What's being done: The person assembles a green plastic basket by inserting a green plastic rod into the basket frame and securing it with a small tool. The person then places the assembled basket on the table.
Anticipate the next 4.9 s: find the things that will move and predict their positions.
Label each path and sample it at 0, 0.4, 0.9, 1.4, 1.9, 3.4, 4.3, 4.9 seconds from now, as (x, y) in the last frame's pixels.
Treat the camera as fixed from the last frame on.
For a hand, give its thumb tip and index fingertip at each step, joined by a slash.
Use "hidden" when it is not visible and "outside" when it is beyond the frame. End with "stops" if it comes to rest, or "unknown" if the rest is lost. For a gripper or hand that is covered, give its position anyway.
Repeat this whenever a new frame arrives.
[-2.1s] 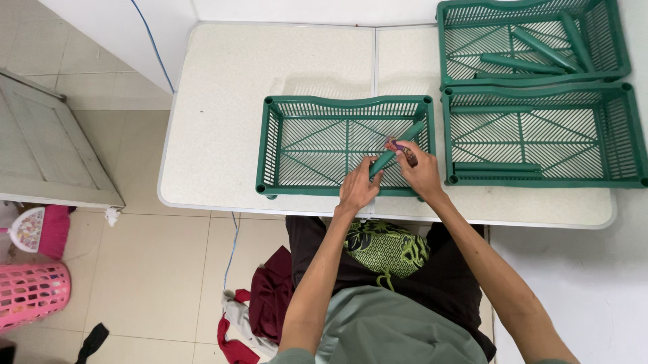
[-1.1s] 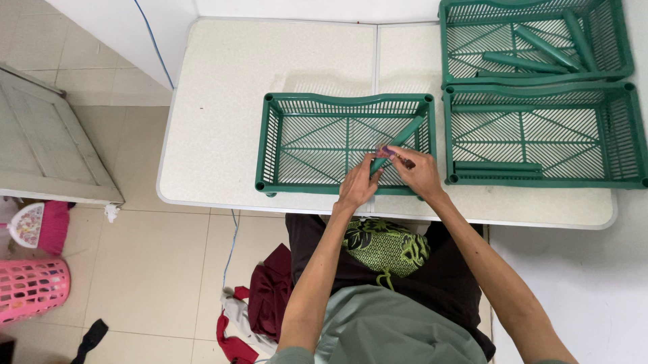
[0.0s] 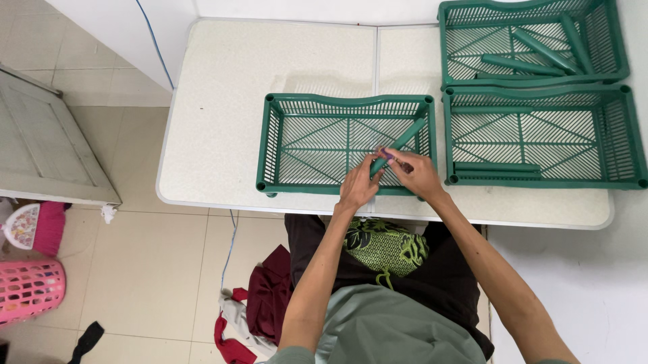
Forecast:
small purple and red tool: (392, 158) (399, 151) (390, 162) (397, 153) (403, 147) (397, 155) (405, 149) (398, 156)
right hand: (390, 163)/(386, 148) (399, 154)/(396, 139) (391, 164)/(386, 152) (397, 155)/(394, 141) (401, 149)/(400, 135) (394, 159)/(397, 151) (401, 150)/(406, 143) (395, 160)/(395, 153)

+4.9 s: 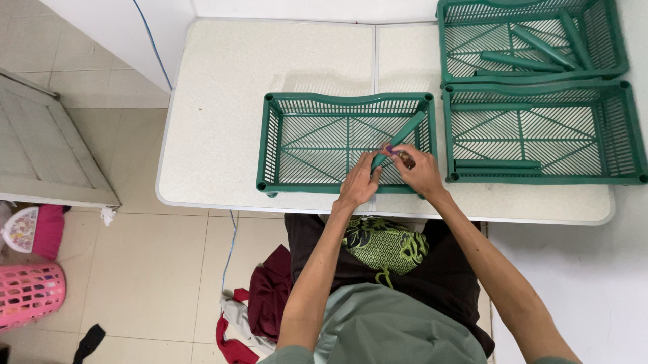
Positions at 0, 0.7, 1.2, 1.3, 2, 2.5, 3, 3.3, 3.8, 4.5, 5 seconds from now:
small purple and red tool: (397, 154) (394, 155) (406, 144) (403, 147) (405, 144) (400, 152) (393, 159) (402, 149) (391, 161) (397, 150) (392, 162)
right hand: (394, 158)/(394, 151) (392, 159)/(393, 150) (401, 148)/(403, 141) (399, 150)/(400, 143) (400, 148)/(402, 139) (396, 155)/(396, 146) (389, 163)/(389, 152) (397, 151)/(398, 143) (391, 160)/(387, 148) (396, 153)/(393, 139) (390, 164)/(384, 152)

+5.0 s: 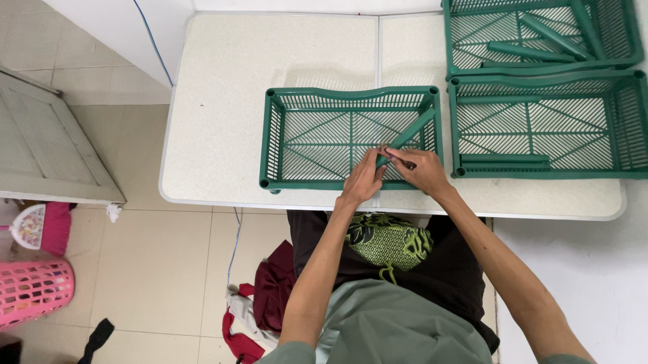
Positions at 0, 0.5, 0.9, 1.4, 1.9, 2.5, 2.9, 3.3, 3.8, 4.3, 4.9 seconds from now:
green plastic rod: (403, 140) (402, 138) (402, 139) (402, 137) (400, 139) (403, 138) (403, 138) (403, 138) (402, 139) (402, 138) (374, 143)
small purple and red tool: (396, 158) (407, 143) (403, 145) (395, 154) (407, 140) (393, 156) (392, 156) (395, 154) (407, 141) (395, 152) (412, 134)
left hand: (384, 166)/(381, 150) (383, 166)/(381, 148) (384, 166)/(381, 148) (383, 164)/(378, 148) (382, 167)/(380, 151) (382, 166)/(377, 154) (382, 166)/(377, 153) (383, 166)/(379, 151) (384, 165)/(381, 149) (385, 162)/(381, 148) (354, 141)/(361, 151)
right hand: (394, 160)/(388, 147) (404, 143)/(403, 129) (402, 146)/(400, 132) (394, 157)/(389, 140) (405, 141)/(402, 125) (392, 159)/(385, 143) (392, 160)/(385, 145) (393, 156)/(387, 141) (404, 142)/(402, 126) (393, 157)/(389, 140) (413, 138)/(413, 123)

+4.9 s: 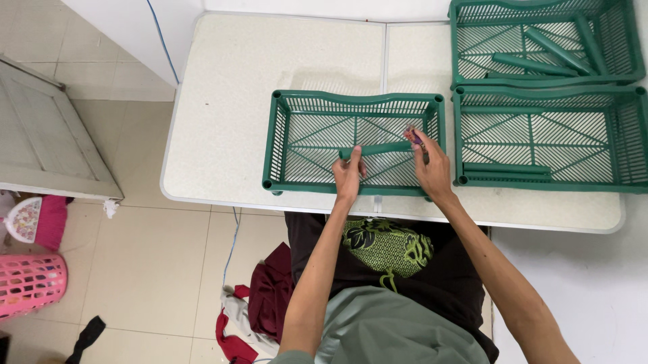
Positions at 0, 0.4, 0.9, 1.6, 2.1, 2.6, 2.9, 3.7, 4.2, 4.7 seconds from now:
green plastic rod: (378, 150) (373, 156) (367, 148) (369, 141) (394, 150) stops
small purple and red tool: (416, 143) (403, 148) (401, 161) (402, 153) (409, 149) (411, 145) (402, 157) (391, 158) (389, 159) (404, 145)
left hand: (358, 146)/(364, 157) (341, 148)/(358, 151) (380, 158)/(377, 160) (361, 154)/(368, 143) (390, 171)/(388, 153) (389, 171)/(391, 153) (388, 168)/(383, 155) (388, 165)/(380, 156) stops
right hand: (417, 146)/(417, 131) (395, 167)/(402, 141) (392, 173)/(395, 147) (402, 158)/(402, 139) (408, 151)/(406, 140) (412, 149)/(411, 134) (403, 161)/(398, 147) (392, 163)/(389, 148) (393, 164)/(388, 150) (407, 149)/(405, 135)

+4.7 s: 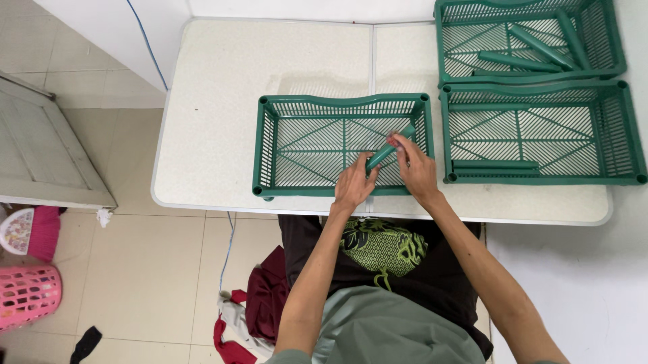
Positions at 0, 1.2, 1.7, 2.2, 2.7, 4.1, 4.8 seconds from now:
small purple and red tool: (396, 145) (405, 142) (397, 147) (390, 154) (387, 157) (412, 144) (412, 143)
right hand: (399, 149)/(397, 135) (405, 146)/(404, 128) (398, 152)/(394, 135) (393, 161)/(386, 145) (389, 163)/(383, 146) (408, 145)/(408, 130) (410, 146)/(409, 131)

